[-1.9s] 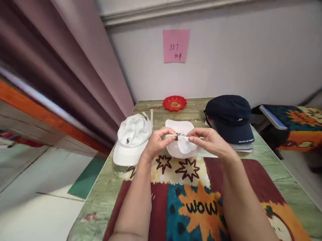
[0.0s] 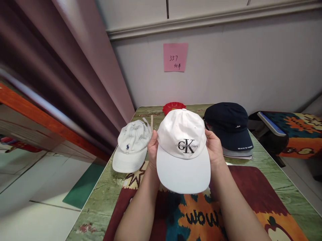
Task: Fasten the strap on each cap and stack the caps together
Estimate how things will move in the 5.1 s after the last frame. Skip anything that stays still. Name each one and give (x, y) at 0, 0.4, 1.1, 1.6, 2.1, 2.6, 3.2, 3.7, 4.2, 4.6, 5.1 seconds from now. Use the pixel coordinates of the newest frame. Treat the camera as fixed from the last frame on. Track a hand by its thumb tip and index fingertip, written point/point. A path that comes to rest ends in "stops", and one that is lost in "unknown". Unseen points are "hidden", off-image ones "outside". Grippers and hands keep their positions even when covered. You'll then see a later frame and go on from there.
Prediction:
white cap with CK logo: (183, 149) (181, 146) (186, 151) (189, 142) (167, 139) (177, 118) (254, 108) (250, 110) (246, 112) (227, 120) (227, 120)
left hand: (155, 130)/(174, 127) (158, 130)/(174, 126) (162, 129)/(171, 129) (160, 131)/(164, 128) (141, 126)/(146, 117) (144, 125)/(150, 117) (160, 130)/(166, 127) (161, 130)/(166, 128) (161, 131)/(166, 128) (160, 130)/(161, 129) (130, 139)/(128, 137)
right hand: (201, 128)/(190, 127) (200, 126)/(183, 126) (204, 126)/(198, 126) (205, 126)/(201, 122) (192, 166)/(186, 160) (213, 129)/(214, 124) (248, 131)/(252, 131) unknown

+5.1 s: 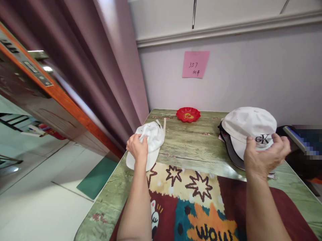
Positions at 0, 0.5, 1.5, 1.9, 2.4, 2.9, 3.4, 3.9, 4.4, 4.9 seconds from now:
white cap with polo logo: (149, 141) (149, 136) (223, 168) (217, 146) (200, 151) (203, 153) (196, 152) (203, 154) (204, 154) (199, 152)
left hand: (145, 137)/(143, 136) (139, 131)/(139, 132) (190, 137)/(194, 142) (185, 134)/(182, 129) (184, 147)/(191, 140) (198, 150)/(199, 145) (192, 142)/(194, 139) (197, 144)/(199, 140) (200, 146)/(201, 142) (193, 142)/(191, 138)
right hand: (248, 138)/(273, 132) (239, 134)/(239, 132) (245, 131)/(214, 134) (237, 136)/(237, 131) (217, 148)/(211, 150) (213, 135)/(216, 151) (195, 156)/(197, 161) (202, 142)/(201, 146) (204, 139)/(203, 148) (205, 142)/(205, 149)

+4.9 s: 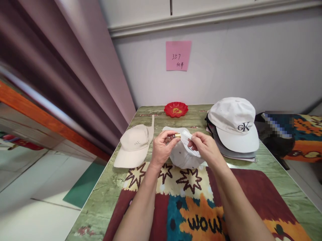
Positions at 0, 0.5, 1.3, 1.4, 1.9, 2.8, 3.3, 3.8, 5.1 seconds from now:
left hand: (180, 139)/(177, 134) (181, 142)/(178, 137) (182, 144)/(179, 137) (182, 145)/(179, 138) (184, 149)/(183, 141) (185, 148)/(183, 142) (185, 149)/(184, 143) (186, 149)/(185, 143) (184, 146)/(180, 149)
right hand: (192, 137)/(192, 144) (189, 138)/(188, 143) (187, 138)/(189, 147) (187, 140)/(189, 147) (189, 145)/(191, 151) (188, 144)/(190, 148) (187, 145)/(189, 149) (187, 145)/(189, 149) (190, 143)/(191, 148)

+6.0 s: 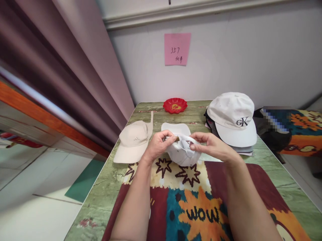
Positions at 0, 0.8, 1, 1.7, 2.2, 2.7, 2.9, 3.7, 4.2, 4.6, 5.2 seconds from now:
white cap with polo logo: (182, 145) (184, 143) (184, 156) (183, 148) (187, 141) (187, 144) (163, 135) (242, 85) (233, 111) (232, 112) (232, 113)
left hand: (177, 137)/(173, 142) (162, 133)/(165, 130) (153, 120)/(167, 120) (152, 125)/(167, 119) (151, 127)/(169, 121) (148, 130)/(176, 122) (127, 129)/(154, 117) (167, 126)/(176, 127) (168, 127)/(174, 128) (167, 128)/(172, 128) (166, 127)/(170, 128)
right hand: (190, 148)/(188, 144) (200, 138)/(195, 133) (201, 127)/(194, 126) (209, 122)/(191, 122) (210, 122)/(193, 120) (202, 123)/(185, 123) (186, 127)/(176, 132) (254, 113)/(259, 107) (250, 128)/(251, 124) unknown

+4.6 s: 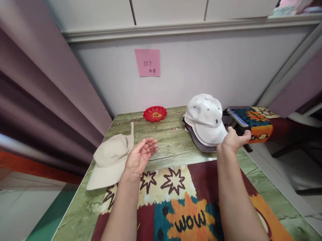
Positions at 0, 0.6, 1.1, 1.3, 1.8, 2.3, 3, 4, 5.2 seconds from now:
white cap with polo logo: (204, 117) (203, 118) (200, 124) stops
beige cap: (110, 160) (110, 160) (110, 160) (111, 161) (121, 157) (141, 152) (152, 149) (159, 154) (154, 158)
left hand: (146, 141)/(152, 140) (145, 140)/(150, 140) (120, 145)/(111, 142) (113, 151)/(91, 153) (119, 150)/(108, 152) unknown

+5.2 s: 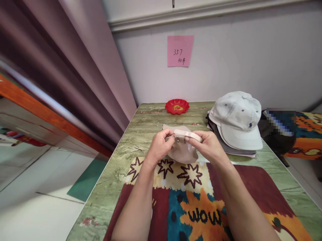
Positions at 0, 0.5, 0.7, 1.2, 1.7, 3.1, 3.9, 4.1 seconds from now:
left hand: (177, 138)/(177, 140) (184, 140)/(183, 133) (187, 141)/(188, 134) (181, 136)/(178, 128) (184, 137)/(180, 129) (184, 140)/(181, 133) (184, 143)/(182, 136) (184, 143)/(183, 137)
right hand: (184, 139)/(188, 144) (188, 134)/(193, 143) (187, 134)/(194, 143) (207, 124)/(203, 123) (191, 131)/(194, 141) (183, 135)/(186, 140) (186, 138)/(189, 143) (187, 138)/(188, 142)

